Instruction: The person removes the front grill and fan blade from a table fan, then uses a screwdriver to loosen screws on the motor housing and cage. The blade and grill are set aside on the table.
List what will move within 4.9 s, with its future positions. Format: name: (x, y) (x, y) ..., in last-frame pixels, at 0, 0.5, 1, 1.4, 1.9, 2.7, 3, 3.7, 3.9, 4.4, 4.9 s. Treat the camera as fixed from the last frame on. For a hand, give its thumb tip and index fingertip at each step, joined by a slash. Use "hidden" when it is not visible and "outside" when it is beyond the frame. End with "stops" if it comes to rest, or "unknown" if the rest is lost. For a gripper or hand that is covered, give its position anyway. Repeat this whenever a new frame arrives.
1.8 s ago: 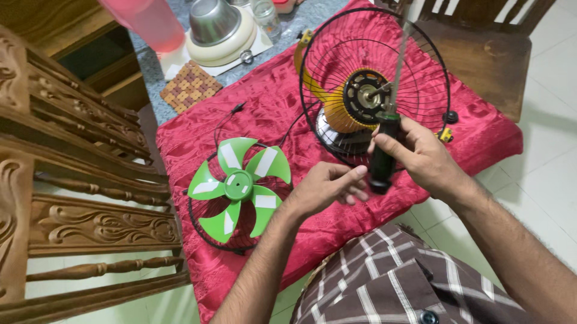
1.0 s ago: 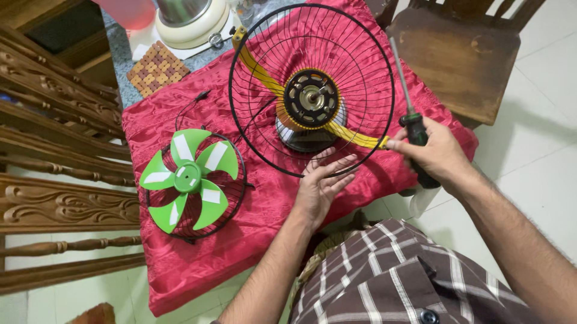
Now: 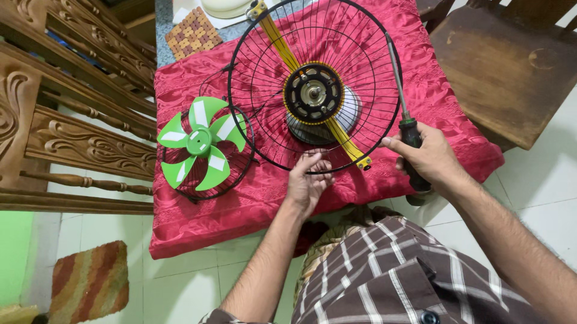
screwdriver with black and green handle: (408, 122) (385, 129) (357, 128) (351, 117) (346, 94) (354, 86) (362, 99) (400, 127) (402, 129) (386, 129) (372, 142)
table fan with black wire cage and yellow motor housing: (314, 93) (306, 91) (310, 90) (307, 84) (322, 85) (306, 83) (313, 85) (308, 86) (310, 87) (308, 89) (314, 90)
left hand: (315, 154)/(322, 153) (311, 175)/(318, 151) (266, 122)/(309, 119) (272, 96)/(315, 94) (288, 105)/(307, 108) (295, 87)/(301, 96) (314, 103)/(328, 110) (322, 110)/(325, 109) (326, 109)/(326, 106) (325, 103)/(327, 107) (325, 102)/(332, 106)
right hand: (385, 141)/(395, 142) (378, 146)/(381, 149) (361, 154)/(356, 144) (354, 143)/(357, 111) (354, 129)/(360, 92) (380, 109)/(390, 79) (383, 123)/(385, 93) (430, 147)/(422, 122) (433, 148)/(425, 125) (417, 150)/(406, 134) (370, 169)/(374, 145)

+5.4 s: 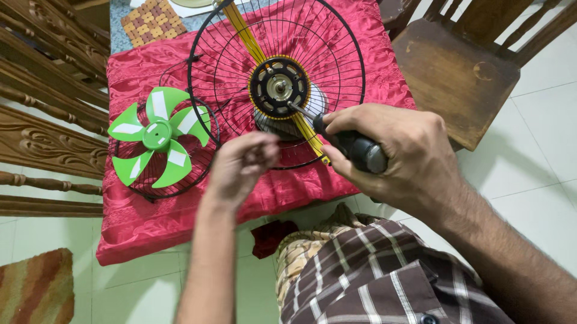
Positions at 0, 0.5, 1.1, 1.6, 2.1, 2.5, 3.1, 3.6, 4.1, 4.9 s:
screwdriver with black and green handle: (330, 130) (317, 132) (313, 119) (316, 118) (343, 109) (318, 93) (294, 95) (325, 103) (392, 130) (407, 171)
table fan with black wire cage and yellow motor housing: (279, 87) (279, 87) (260, 75) (265, 71) (265, 70) (267, 72) (257, 74) (260, 76) (264, 77) (275, 80)
left hand: (259, 138)/(266, 145) (195, 116)/(246, 109) (241, 93)/(292, 86) (245, 84)/(283, 73) (241, 86)/(282, 74) (244, 86)/(288, 75) (231, 95)/(282, 76) (240, 97)/(291, 86) (293, 156)/(300, 163) (309, 145)/(314, 142)
right hand: (330, 149)/(335, 131) (315, 151)/(320, 136) (315, 138)/(319, 125) (317, 141)/(321, 127) (370, 105)/(380, 106) (309, 102)/(343, 80) (307, 110)/(284, 99) (335, 121)/(337, 99) (417, 142)/(427, 122) (425, 183)/(436, 161)

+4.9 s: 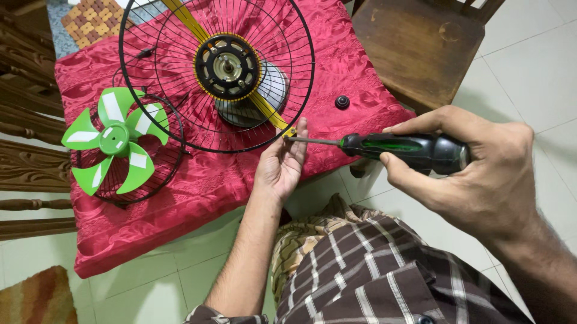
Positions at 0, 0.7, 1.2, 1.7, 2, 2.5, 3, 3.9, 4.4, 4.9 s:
screwdriver with black and green handle: (371, 146) (366, 159) (363, 163) (351, 167) (328, 174) (312, 182) (300, 192) (317, 166) (307, 180) (314, 186)
table fan with black wire cage and yellow motor housing: (227, 67) (230, 76) (230, 77) (232, 73) (227, 74) (223, 75) (224, 77) (225, 75) (222, 77) (219, 79)
left hand: (283, 132)/(287, 129) (285, 138)/(294, 129) (285, 137)/(293, 131) (287, 135)/(296, 126) (287, 133)/(290, 129) (290, 127)/(297, 122) (293, 123)/(301, 119) stops
right hand: (389, 155)/(398, 132) (379, 173)/(389, 148) (377, 177)/(387, 152) (360, 192)/(354, 162) (336, 203)/(340, 176) (317, 192)/(333, 176) (301, 225)/(322, 196) (331, 165)/(358, 176) (325, 194)/(321, 183) (314, 206)/(339, 166)

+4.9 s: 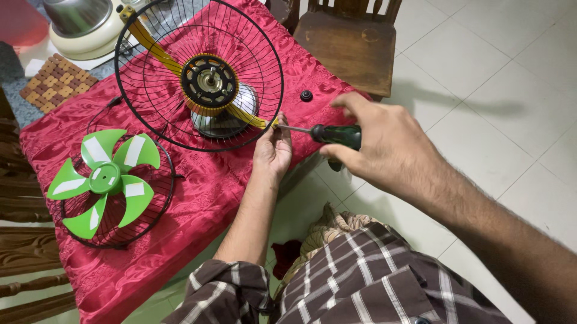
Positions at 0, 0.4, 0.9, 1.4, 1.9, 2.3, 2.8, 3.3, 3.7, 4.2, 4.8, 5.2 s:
screwdriver with black and green handle: (321, 133) (306, 130) (310, 123) (298, 127) (315, 121) (310, 124) (302, 119) (302, 128) (294, 123) (313, 111) (298, 125) (308, 119)
right hand: (326, 148)/(336, 112) (329, 131)/(334, 126) (295, 129)/(309, 91) (313, 123)/(328, 128) (330, 134)/(329, 87) (327, 128)/(345, 125) (318, 112)/(319, 105) (311, 141)/(326, 129) (312, 118)/(300, 113) (331, 101)/(361, 97) (294, 148)/(297, 103) (333, 123)/(327, 113)

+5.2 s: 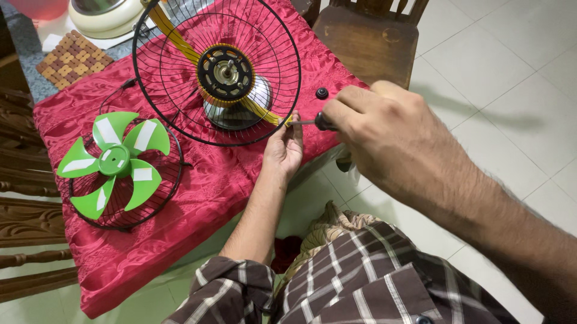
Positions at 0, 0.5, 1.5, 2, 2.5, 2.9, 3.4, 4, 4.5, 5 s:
screwdriver with black and green handle: (323, 121) (314, 123) (328, 119) (330, 120) (338, 131) (341, 139) (335, 124) (329, 129) (333, 117) (334, 119)
right hand: (348, 127)/(343, 115) (336, 113)/(325, 109) (335, 115)/(354, 105) (342, 124)/(350, 111) (356, 146)/(372, 132) (362, 168)/(365, 137) (349, 128)/(371, 111) (341, 147)/(345, 121) (341, 107)/(375, 105) (345, 119)/(354, 115)

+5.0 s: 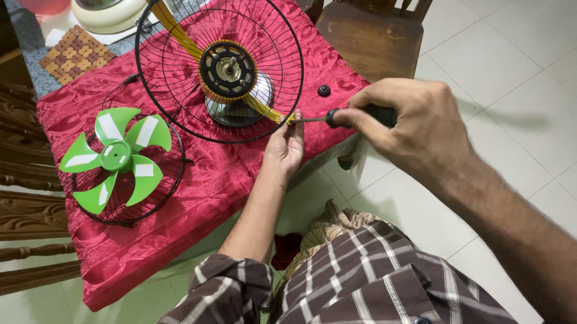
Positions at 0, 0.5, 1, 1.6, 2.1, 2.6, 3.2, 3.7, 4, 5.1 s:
screwdriver with black and green handle: (336, 118) (327, 114) (329, 120) (341, 127) (335, 107) (321, 118) (366, 96) (344, 128) (338, 162) (339, 110)
left hand: (286, 119)/(292, 115) (286, 119)/(293, 115) (285, 121)/(292, 115) (285, 119)/(291, 113) (287, 120)/(294, 114) (286, 121)/(294, 115) (286, 121)/(293, 115) (289, 125)/(297, 119) (293, 126)/(300, 124) (315, 153)/(336, 164)
right hand: (347, 119)/(356, 114) (336, 114)/(373, 98) (336, 132)/(343, 111) (354, 152)/(350, 120) (356, 76)/(387, 86) (334, 136)/(336, 116) (402, 71)/(421, 83) (319, 130)/(332, 124) (297, 126)/(301, 120) (324, 36)/(332, 52)

